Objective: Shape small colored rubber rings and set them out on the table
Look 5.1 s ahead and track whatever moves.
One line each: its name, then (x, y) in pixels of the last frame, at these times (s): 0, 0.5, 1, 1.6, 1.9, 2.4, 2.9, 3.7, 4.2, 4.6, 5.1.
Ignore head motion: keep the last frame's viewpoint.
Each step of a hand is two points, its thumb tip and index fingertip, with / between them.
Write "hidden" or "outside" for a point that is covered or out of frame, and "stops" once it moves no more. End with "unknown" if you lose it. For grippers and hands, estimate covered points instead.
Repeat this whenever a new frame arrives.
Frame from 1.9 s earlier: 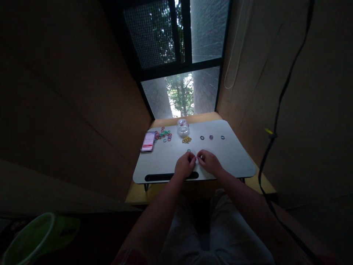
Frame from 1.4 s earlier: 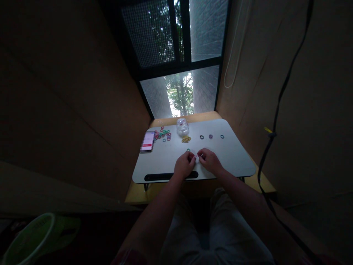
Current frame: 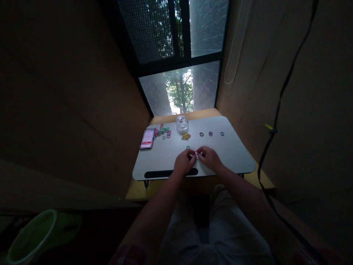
pink rubber ring: (196, 153) (196, 154) (196, 153) (196, 154) (196, 154) (197, 154) (196, 154) (201, 149) (200, 150) (200, 148) (200, 146)
right hand: (199, 154)/(197, 153) (198, 155)/(196, 152) (197, 155)/(196, 151) (198, 154)/(197, 155) (197, 154)/(197, 153) (198, 154)/(196, 152) (198, 155)/(195, 153) (203, 149)/(202, 145) (201, 152)/(199, 147) (200, 154)/(197, 149) (200, 153)/(200, 142)

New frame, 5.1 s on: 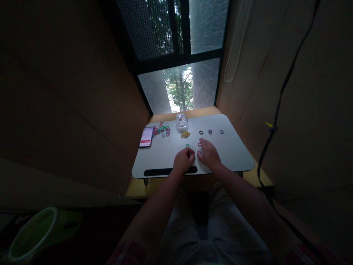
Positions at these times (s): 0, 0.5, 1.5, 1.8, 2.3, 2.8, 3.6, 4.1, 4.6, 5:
left hand: (193, 155)/(194, 154) (193, 154)/(194, 155) (192, 154)/(192, 153) (192, 153)/(192, 153) (191, 153)/(192, 153) (184, 149)/(183, 148) (172, 147)/(171, 145) (169, 140)/(164, 136) stops
right hand: (199, 151)/(200, 140) (196, 153)/(198, 141) (198, 152)/(199, 143) (198, 151)/(199, 143) (199, 150)/(200, 140) (204, 148)/(203, 137) stops

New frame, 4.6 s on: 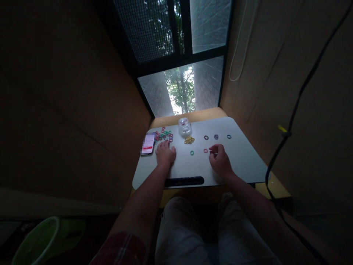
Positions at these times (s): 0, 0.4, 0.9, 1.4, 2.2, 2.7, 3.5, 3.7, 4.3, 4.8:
left hand: (173, 147)/(169, 141) (173, 147)/(168, 141) (175, 144)/(168, 138) (174, 143)/(167, 138) (171, 140)/(163, 138) (168, 142)/(163, 139) (166, 141)/(163, 140) (168, 141)/(165, 138) (171, 141)/(172, 140) (167, 142)/(167, 138)
right hand: (212, 154)/(212, 148) (211, 154)/(212, 148) (210, 154)/(211, 149) (209, 154)/(210, 149) (218, 152)/(218, 144) (217, 152)/(217, 145) (217, 151)/(216, 145) (216, 152)/(213, 147) (207, 153)/(206, 152) (212, 148)/(210, 150)

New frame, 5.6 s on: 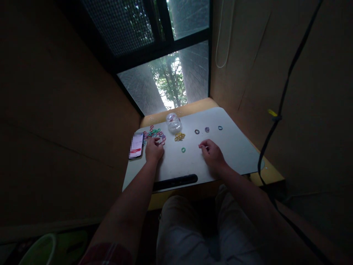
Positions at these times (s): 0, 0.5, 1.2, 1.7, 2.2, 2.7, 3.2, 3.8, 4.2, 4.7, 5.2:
pink rubber ring: (158, 141) (161, 143) (193, 159) (192, 157) (190, 158) (187, 158) (177, 153) (156, 152) stops
reddish-pink rubber ring: (153, 142) (153, 142) (153, 142) (153, 142) (153, 142) (153, 142) (153, 142) (153, 142) (153, 143) (155, 149) (163, 157)
left hand: (160, 144)/(159, 139) (162, 144)/(163, 144) (193, 160)/(194, 160) (193, 160)/(195, 159) (192, 160)/(194, 159) (191, 159)/(193, 158) (178, 155)/(180, 153) (157, 148)/(153, 142) (157, 149)/(157, 143) (155, 151)/(156, 150) (159, 155)/(161, 155)
right hand: (202, 146)/(200, 147) (200, 148)/(198, 149) (198, 156)/(195, 157) (198, 156)/(196, 156) (198, 152)/(198, 153) (200, 153)/(197, 150) (201, 153)/(198, 149) (202, 152)/(200, 147) (203, 153)/(200, 147) (204, 153)/(200, 147) (206, 152)/(201, 143)

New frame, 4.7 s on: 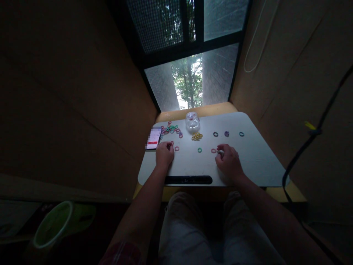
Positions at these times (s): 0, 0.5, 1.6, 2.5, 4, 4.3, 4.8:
pink rubber ring: (177, 149) (177, 149) (181, 157) (182, 157) (211, 162) stops
reddish-pink rubber ring: (172, 144) (178, 152) (180, 156) (181, 156) (209, 159) stops
left hand: (172, 146)/(172, 144) (176, 150)/(177, 150) (178, 154)/(179, 156) (179, 155)/(179, 156) (208, 161)/(207, 159) (209, 162)/(207, 161) (208, 161)/(205, 161)
right hand: (221, 155)/(218, 148) (222, 155)/(219, 145) (214, 152)/(212, 152) (220, 155)/(217, 152) (210, 160)/(208, 161) (211, 160)/(208, 160) (210, 162)/(210, 163)

